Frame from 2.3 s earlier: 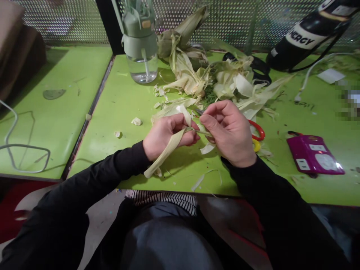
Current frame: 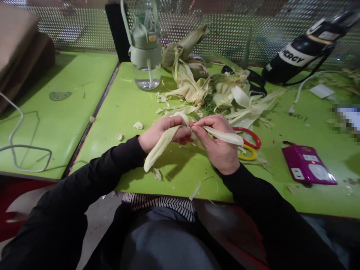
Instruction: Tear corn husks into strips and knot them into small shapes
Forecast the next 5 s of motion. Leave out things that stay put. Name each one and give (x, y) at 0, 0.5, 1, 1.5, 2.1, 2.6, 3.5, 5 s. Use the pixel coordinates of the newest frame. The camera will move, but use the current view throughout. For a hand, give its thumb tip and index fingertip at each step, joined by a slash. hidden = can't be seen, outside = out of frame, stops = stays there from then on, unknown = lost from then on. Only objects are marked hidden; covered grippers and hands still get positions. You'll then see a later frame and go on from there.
knotted corn husk strips: (188, 127) (179, 125) (184, 134) (186, 137) (185, 134) (185, 129) (186, 134) (189, 136)
left hand: (198, 132)/(192, 131) (182, 123)/(181, 120) (184, 139)/(184, 137) (187, 141)/(191, 142) (185, 135)/(192, 134) (186, 122)/(193, 131) (193, 133)/(193, 139) (192, 145)/(196, 148)
right hand: (192, 127)/(195, 127) (185, 136)/(187, 135) (194, 131)/(199, 132) (195, 131)/(199, 131) (189, 129)/(195, 129) (195, 124)/(197, 125) (194, 126)/(195, 126) (186, 136)/(186, 115)

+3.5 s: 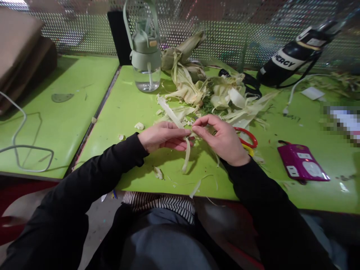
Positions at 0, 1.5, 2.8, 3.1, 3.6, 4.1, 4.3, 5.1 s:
left hand: (193, 133)/(193, 139) (191, 144)/(196, 147) (187, 136)/(187, 137) (188, 132)/(190, 133) (190, 138)/(191, 136) (187, 140)/(188, 134) (186, 136)/(185, 131) (187, 141)/(189, 141)
right hand: (194, 126)/(195, 127) (186, 136)/(186, 115) (197, 124)/(196, 123) (187, 132)/(195, 127) (192, 133)/(198, 128) (191, 136)/(196, 129) (191, 134)/(196, 129) (188, 137)/(192, 133)

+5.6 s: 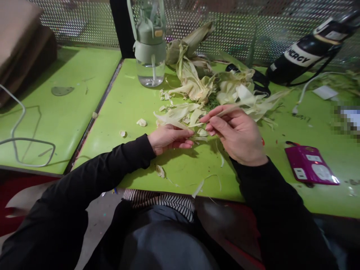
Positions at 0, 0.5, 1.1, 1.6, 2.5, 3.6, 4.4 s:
knotted corn husk strips: (191, 129) (192, 132) (192, 132) (192, 130) (194, 133) (196, 133) (199, 128)
left hand: (191, 134)/(194, 134) (190, 134)/(195, 135) (189, 134)/(194, 132) (191, 131)/(194, 132) (188, 137)/(192, 127) (195, 138)/(196, 131) (201, 134)/(195, 130)
right hand: (209, 116)/(207, 117) (201, 126)/(199, 129) (200, 131)/(191, 128) (197, 129)/(191, 128) (200, 131)/(201, 134) (202, 133)/(200, 137) (204, 126)/(204, 126)

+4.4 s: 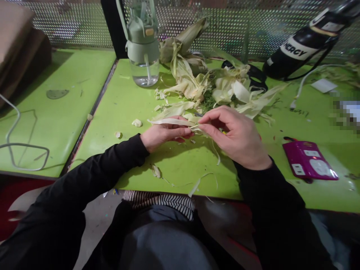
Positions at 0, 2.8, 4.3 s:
left hand: (194, 133)/(189, 128) (189, 125)/(188, 124) (198, 124)/(191, 136)
right hand: (197, 124)/(198, 124) (191, 125)/(194, 128) (192, 117)/(187, 128)

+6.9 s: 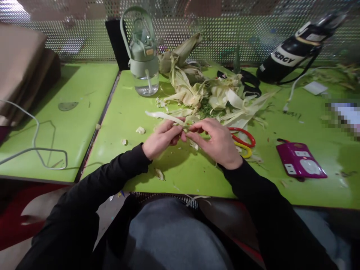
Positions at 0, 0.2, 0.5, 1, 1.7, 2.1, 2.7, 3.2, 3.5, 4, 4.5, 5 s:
knotted corn husk strips: (185, 127) (185, 126) (186, 130) (187, 129) (194, 133) (195, 134) (187, 126) (185, 129) (185, 129) (186, 130) (190, 134) (190, 131)
left hand: (182, 126)/(185, 122) (183, 126)/(183, 124) (188, 132)/(184, 129) (188, 132)/(187, 131) (196, 139)/(191, 134) (199, 140)/(198, 133) (186, 128)/(188, 123) (190, 130)/(190, 124) (189, 129)/(191, 125) (187, 133)/(191, 125) (192, 136)/(191, 131) (190, 136)/(192, 128)
right hand: (186, 133)/(191, 134) (185, 132)/(186, 133) (188, 132)/(188, 136) (189, 133)/(190, 130) (200, 120)/(194, 124) (198, 120)/(196, 128) (186, 134)/(194, 138) (179, 151)/(192, 159) (181, 159)/(194, 165) (188, 136)/(190, 145) (190, 142)/(198, 152) unknown

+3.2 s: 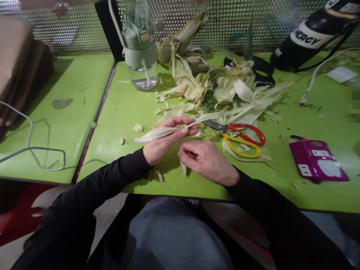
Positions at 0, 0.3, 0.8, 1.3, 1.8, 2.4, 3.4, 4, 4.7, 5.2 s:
knotted corn husk strips: (185, 127) (185, 128) (187, 128) (190, 133) (191, 130) (193, 141) (189, 135) (194, 132) (188, 130) (189, 130)
left hand: (191, 129)/(191, 122) (189, 127)/(192, 123) (188, 132)/(192, 123) (193, 136)/(192, 129) (191, 136)/(193, 127) (198, 147)/(187, 124) (196, 138)/(188, 132) (196, 136)/(189, 127) (194, 134)/(181, 130) (190, 132)/(187, 126)
right hand: (179, 151)/(193, 160) (180, 160)/(195, 168) (189, 135)/(191, 144) (191, 142)/(199, 153) unknown

